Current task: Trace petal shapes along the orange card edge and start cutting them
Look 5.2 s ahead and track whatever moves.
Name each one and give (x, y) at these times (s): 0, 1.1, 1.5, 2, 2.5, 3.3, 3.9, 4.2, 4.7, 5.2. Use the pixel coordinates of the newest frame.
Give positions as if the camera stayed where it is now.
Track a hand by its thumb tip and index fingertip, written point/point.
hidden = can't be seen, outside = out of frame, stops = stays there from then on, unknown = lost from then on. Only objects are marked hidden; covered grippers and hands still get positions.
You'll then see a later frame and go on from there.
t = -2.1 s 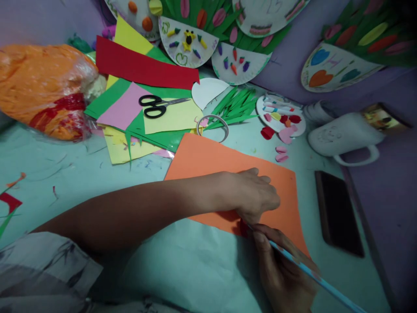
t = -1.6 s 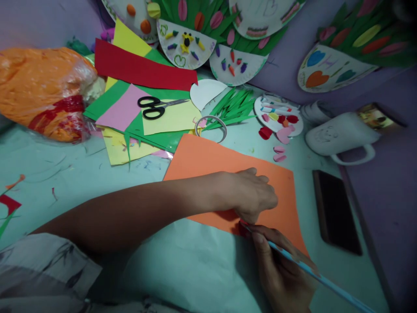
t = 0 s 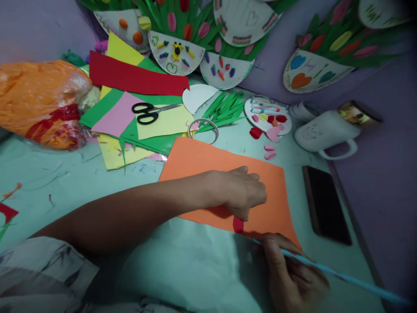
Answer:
light blue pencil: (326, 270) (285, 283) (284, 279) (281, 278) (281, 281) (285, 270) (252, 263) (246, 267) (258, 267) (262, 253)
red paper petal template: (238, 224) (242, 222) (233, 216) (228, 218) stops
left hand: (245, 219)/(243, 209) (225, 243)/(244, 228) (216, 233)/(234, 222) (206, 226)/(231, 222) (211, 232)/(231, 224) (216, 231)/(233, 225) (213, 237)/(230, 225) (213, 233)/(230, 222) (210, 238)/(228, 224) (215, 242)/(227, 224)
right hand: (266, 239)/(256, 242) (272, 240)/(267, 225) (269, 238)/(265, 222) (271, 242)/(265, 222) (277, 246)/(264, 225) (271, 247)/(264, 225) (243, 230)/(235, 223) (244, 233)/(232, 226) (245, 226)/(244, 218) (248, 230)/(246, 222)

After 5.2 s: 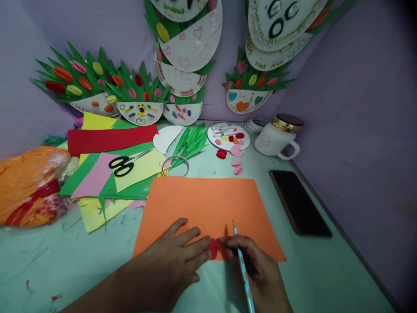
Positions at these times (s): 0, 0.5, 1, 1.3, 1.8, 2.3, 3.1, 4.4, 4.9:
light blue pencil: (245, 276) (239, 278) (245, 281) (245, 286) (233, 290) (233, 285) (260, 236) (255, 233) (258, 230)
left hand: (201, 280)/(212, 254) (203, 276)/(212, 252) (200, 275)/(211, 252) (200, 275)/(211, 255) (201, 275)/(211, 252) (222, 289)/(216, 261) (214, 277)/(215, 262) (215, 280)/(215, 267) (211, 284)/(215, 265)
right hand: (230, 255)/(225, 247) (229, 257)/(221, 253) (230, 249)/(225, 246) (229, 250)/(224, 247) (229, 260)/(217, 258) (227, 261)/(216, 255) (221, 237)/(212, 239) (216, 237)/(209, 244) (218, 233)/(210, 242)

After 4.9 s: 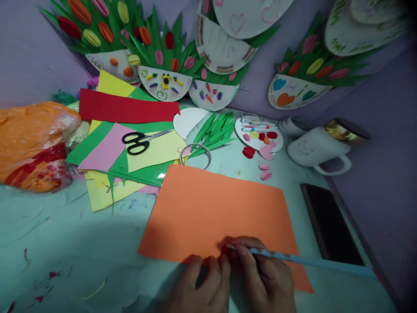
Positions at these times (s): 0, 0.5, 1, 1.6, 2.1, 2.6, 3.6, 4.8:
light blue pencil: (298, 259) (304, 265) (306, 270) (305, 272) (304, 275) outside outside outside
red paper petal template: (225, 252) (226, 252) (225, 253) (224, 251) (224, 250) (224, 250) (227, 263) (224, 264)
left hand: (219, 293)/(225, 273) (218, 290)/(227, 269) (218, 288)/(228, 269) (221, 295)/(229, 265) (225, 295)/(229, 264) (226, 301)/(229, 264) (230, 252)/(228, 241) (225, 243)/(234, 242)
right hand: (241, 246)/(229, 252) (244, 249)/(232, 254) (248, 251)/(238, 263) (251, 259)/(237, 266) (254, 265)/(242, 280) (270, 276)/(255, 268) (243, 278)/(234, 271) (234, 274)/(233, 274)

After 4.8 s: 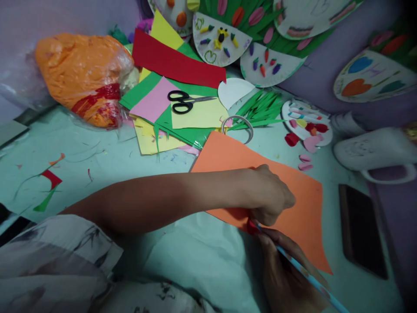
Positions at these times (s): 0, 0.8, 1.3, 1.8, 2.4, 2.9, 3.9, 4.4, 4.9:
light blue pencil: (302, 270) (300, 272) (304, 277) (315, 289) (339, 295) (341, 294) (313, 272) (322, 276) (320, 275)
red paper petal template: (252, 226) (252, 225) (253, 225) (253, 226) (254, 226) (254, 225) (252, 221) stops
left hand: (254, 211)/(268, 210) (252, 213)/(267, 211) (252, 209)/(267, 211) (251, 213)/(262, 209) (252, 217)/(263, 209) (252, 211)/(262, 208) (256, 219)/(254, 200) stops
right hand: (264, 235)/(261, 235) (260, 236)/(258, 236) (262, 240)/(256, 243) (267, 246)/(264, 253) (283, 248)/(273, 254) (276, 243)/(267, 251) (298, 231)/(287, 220) (302, 232)/(291, 218) (302, 232)/(292, 218)

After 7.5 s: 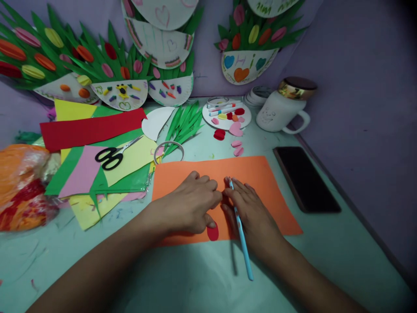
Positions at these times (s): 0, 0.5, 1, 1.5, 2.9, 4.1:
light blue pencil: (240, 230) (244, 249) (248, 277) (246, 274) (273, 279) (266, 257)
left hand: (213, 223)/(208, 212) (213, 225)/(208, 212) (215, 225)/(207, 214) (212, 222)/(208, 214) (215, 225)/(208, 213) (208, 257)/(219, 237)

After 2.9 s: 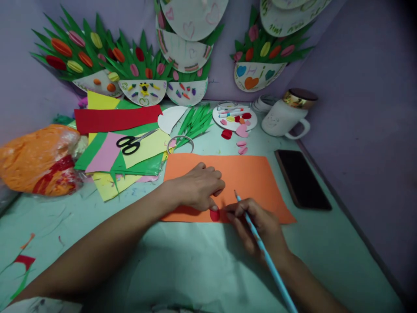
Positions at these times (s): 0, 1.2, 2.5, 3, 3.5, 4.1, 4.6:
light blue pencil: (264, 250) (260, 235) (238, 231) (273, 203) (253, 190) (247, 187) (251, 187)
left hand: (217, 209)/(212, 198) (209, 234)/(220, 219) (213, 240)/(218, 220) (218, 236)/(217, 224) (214, 234)/(216, 229) (217, 234)/(217, 229) (215, 233)/(216, 226)
right hand: (233, 215)/(236, 219) (233, 206)/(236, 209) (225, 207)/(224, 202) (236, 198)/(229, 190) (221, 201)/(212, 206) (216, 203)/(210, 211) (219, 200)/(213, 206)

